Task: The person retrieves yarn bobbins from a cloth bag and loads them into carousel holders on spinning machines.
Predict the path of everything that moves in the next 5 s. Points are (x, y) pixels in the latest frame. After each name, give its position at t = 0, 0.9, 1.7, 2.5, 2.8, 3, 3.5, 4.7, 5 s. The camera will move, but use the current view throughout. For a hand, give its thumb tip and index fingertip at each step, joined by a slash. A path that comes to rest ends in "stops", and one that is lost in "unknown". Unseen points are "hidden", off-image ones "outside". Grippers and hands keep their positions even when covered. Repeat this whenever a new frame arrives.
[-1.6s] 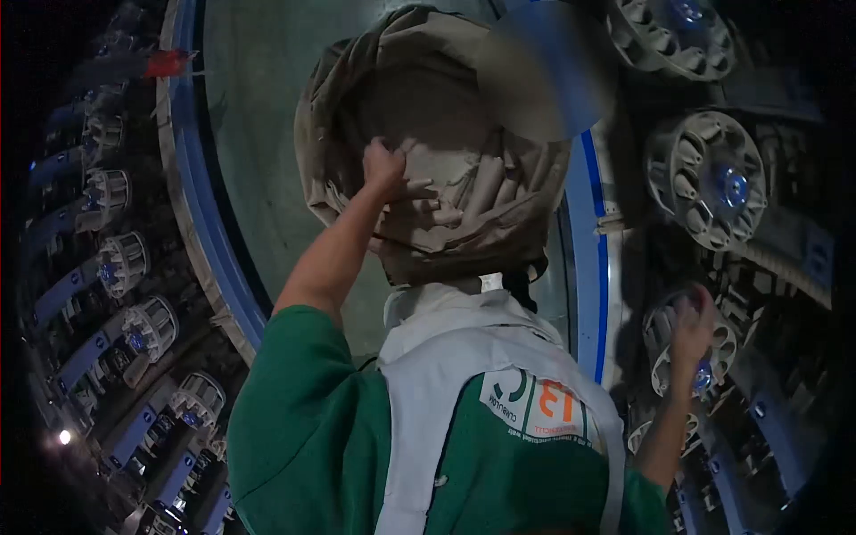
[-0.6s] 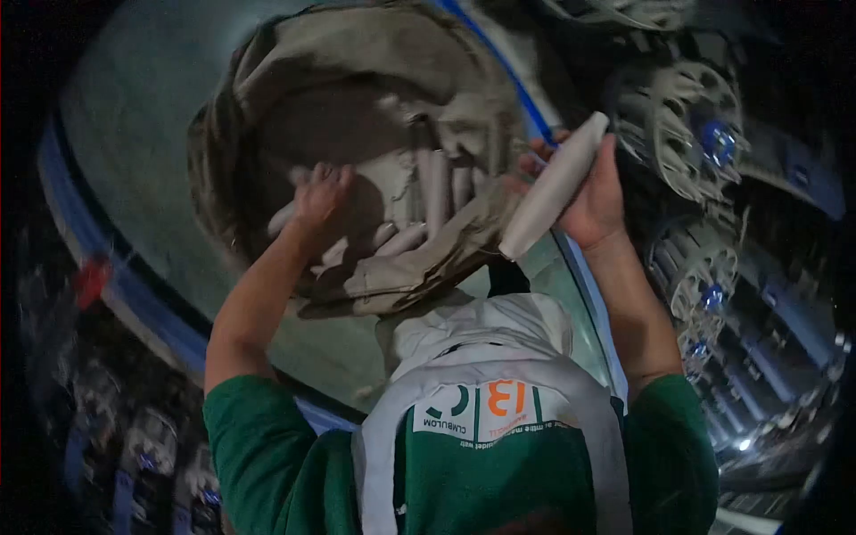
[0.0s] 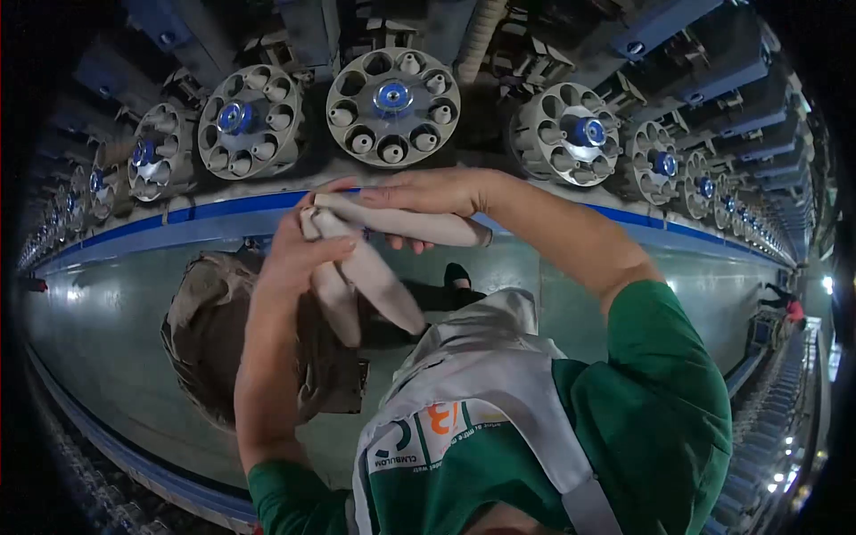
white yarn bobbin: (408, 223) (576, 76) hidden hidden hidden hidden hidden hidden hidden
bunch of white yarn bobbins: (354, 278) (567, 113) (458, 133) (274, 123) (295, 92) (289, 85) (247, 128) hidden hidden
left hand: (344, 244)/(343, 194) (572, 81)/(554, 64) (444, 83)/(440, 86) (236, 101)/(241, 108) (296, 63)/(291, 72) (305, 58)/(295, 64) (255, 68)/(258, 75) (129, 218)/(137, 216) (147, 344)/(152, 344)
right hand: (373, 192)/(375, 221) (595, 102)/(588, 114) (609, 109)/(617, 103) (485, 76)/(480, 82) (400, 79)/(406, 77) (358, 87)/(356, 77) (378, 85)/(387, 60) (230, 115)/(239, 94) (241, 101)/(246, 90)

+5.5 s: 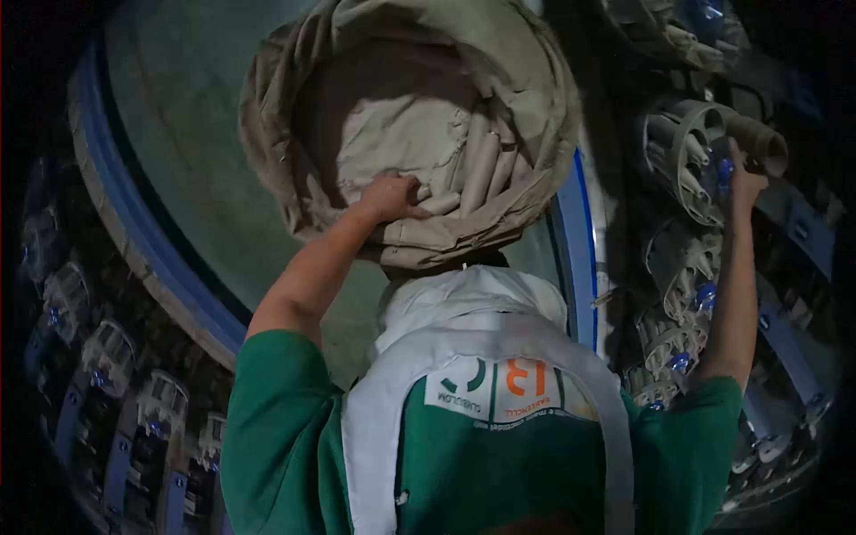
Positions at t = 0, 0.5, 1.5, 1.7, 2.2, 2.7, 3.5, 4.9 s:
brown cardboard cone: (754, 140) (779, 171) (765, 180) stops
white yarn bobbin: (479, 171) (479, 171) (479, 171) (462, 152) (684, 154) (717, 236) hidden hidden
bunch of white yarn bobbins: hidden hidden (366, 88) (357, 120) (621, 162) (701, 256) (742, 270) (762, 125)
left hand: (422, 212)/(412, 184) (366, 102)/(341, 95) (401, 127)/(417, 96) (388, 146)/(399, 125) (680, 105)/(679, 80) (750, 220)/(740, 209) (784, 244)/(764, 247) (774, 84)/(776, 80)
right hand: (728, 146)/(746, 154) (792, 177)/(789, 200) (596, 131)/(598, 115) (471, 145)/(456, 133) (720, 200)/(694, 170) (714, 326)/(708, 320) (736, 289)/(736, 285) (762, 268)/(757, 266)

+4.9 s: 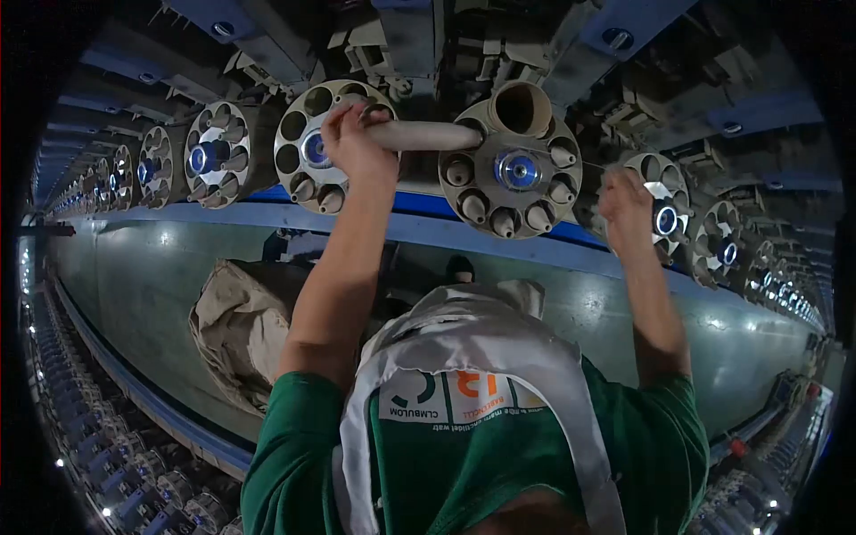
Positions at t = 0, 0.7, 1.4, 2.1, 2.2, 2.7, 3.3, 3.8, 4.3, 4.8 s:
white yarn bobbin: hidden hidden (254, 343) (234, 349) (226, 354) (188, 308) hidden hidden hidden hidden
bunch of white yarn bobbins: hidden hidden hidden (248, 358) (233, 368) (183, 332) (228, 199) (204, 198) (239, 165) (235, 154)
left hand: (359, 111)/(353, 103) (367, 247)/(363, 234) (234, 332)/(228, 328) (252, 362)/(241, 353) (237, 369)/(227, 361) (159, 316)/(176, 283) (226, 184)/(236, 161) (185, 155)/(200, 158) (207, 131)/(220, 138) (229, 128)/(238, 120)
right hand: (609, 174)/(604, 183) (533, 177)/(536, 156) (267, 342)/(260, 335) (240, 340)/(245, 321) (234, 343)/(240, 333) (217, 293)/(216, 288) (275, 135)/(275, 144) (233, 209)/(238, 218) (284, 124)/(281, 133) (265, 77)/(258, 94)

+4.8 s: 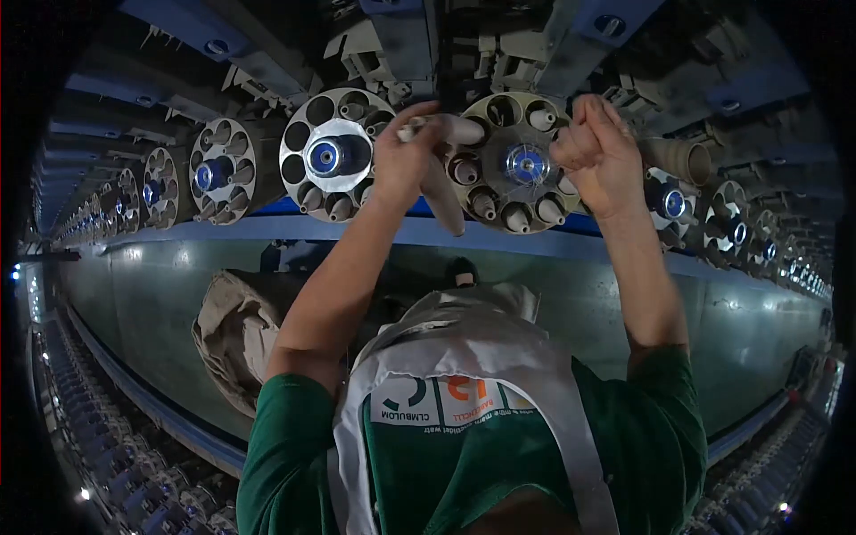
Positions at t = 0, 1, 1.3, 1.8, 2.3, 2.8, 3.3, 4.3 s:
bunch of white yarn bobbins: (444, 160) (205, 341) (181, 363) (212, 241) (249, 179) hidden hidden hidden
left hand: (439, 124)/(443, 116) (218, 347)/(218, 346) (181, 327)/(182, 332) (192, 211)/(198, 208) (237, 155)/(241, 152) (310, 129)/(315, 119) (554, 163)/(541, 173) (266, 208)/(266, 193)
right hand: (600, 99)/(589, 115) (580, 141)/(582, 140) (584, 139)/(589, 138) (524, 178)/(570, 180) (546, 155)/(554, 155) (585, 96)/(587, 97) (644, 40)/(636, 41) (513, 190)/(495, 174)

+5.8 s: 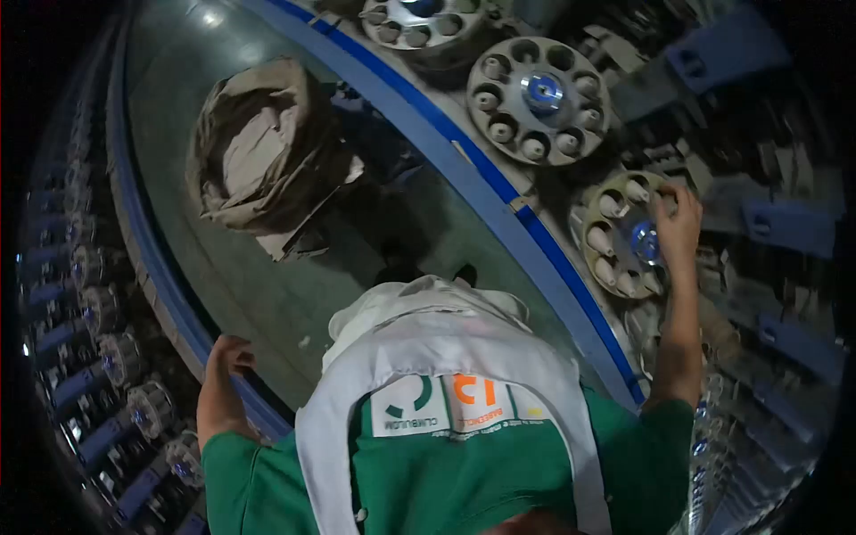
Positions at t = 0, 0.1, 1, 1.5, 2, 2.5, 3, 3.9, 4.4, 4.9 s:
white yarn bobbin: hidden hidden (295, 120) (270, 91) (369, 55) (444, 30) (499, 21) (497, 53) (513, 39) (513, 39)
bunch of white yarn bobbins: hidden hidden (273, 109) (273, 132) (216, 99) (374, 53) (461, 41) (447, 74) (488, 69) (325, 31)
left hand: (245, 338)/(243, 337) (235, 331)/(227, 324) (260, 113)/(261, 111) (279, 138)/(287, 133) (217, 89)/(222, 85) outside/(393, 2) (477, 22)/(478, 5) (442, 70)/(465, 48) (467, 56)/(495, 40) (331, 5)/outside
right hand: (651, 197)/(659, 190) (593, 172)/(600, 160) (285, 134)/(292, 119) (271, 76)/(278, 68) (366, 18)/(355, 26) (495, 71)/(491, 86) (567, 50)/(559, 50) (499, 54)/(478, 64) (518, 37)/(505, 52) (553, 102)/(563, 102)

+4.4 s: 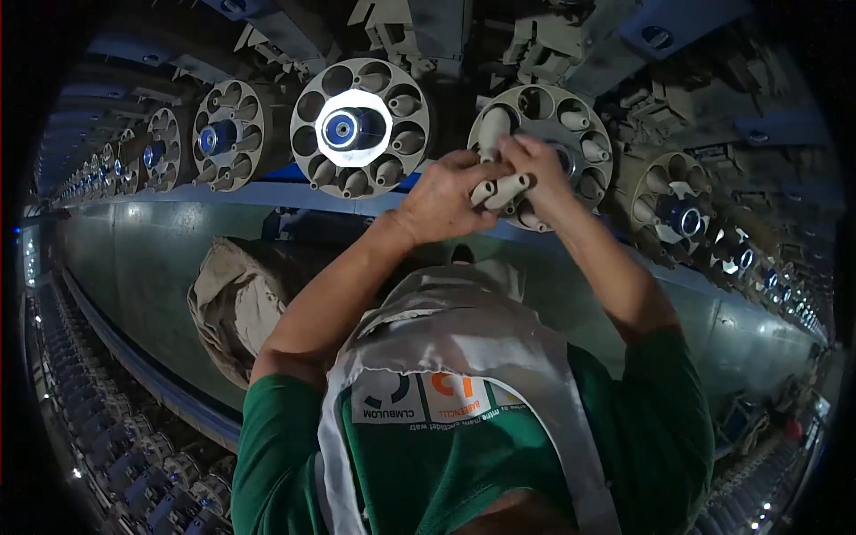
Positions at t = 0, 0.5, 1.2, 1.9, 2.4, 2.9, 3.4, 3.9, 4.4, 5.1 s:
bunch of white yarn bobbins: (500, 191) (295, 238) (266, 173) (251, 172) (281, 142) (271, 137) (285, 121) (287, 111) hidden hidden
left hand: (488, 210)/(505, 175) (281, 219)/(282, 198) (204, 158)/(222, 158) (198, 130)/(212, 126) (240, 123)/(251, 118) (238, 167)/(236, 160) (236, 151)/(242, 144) (245, 212)/(250, 211) (227, 300)/(220, 303) (235, 300)/(229, 292)
right hand: (508, 136)/(501, 157) (565, 171)/(576, 169) (339, 152)/(336, 166) (256, 193)/(265, 198) (326, 84)/(324, 99) (290, 159)/(301, 169) (271, 126)/(272, 141) (336, 133)/(344, 125) (321, 196)/(329, 192) (337, 193)/(350, 189)

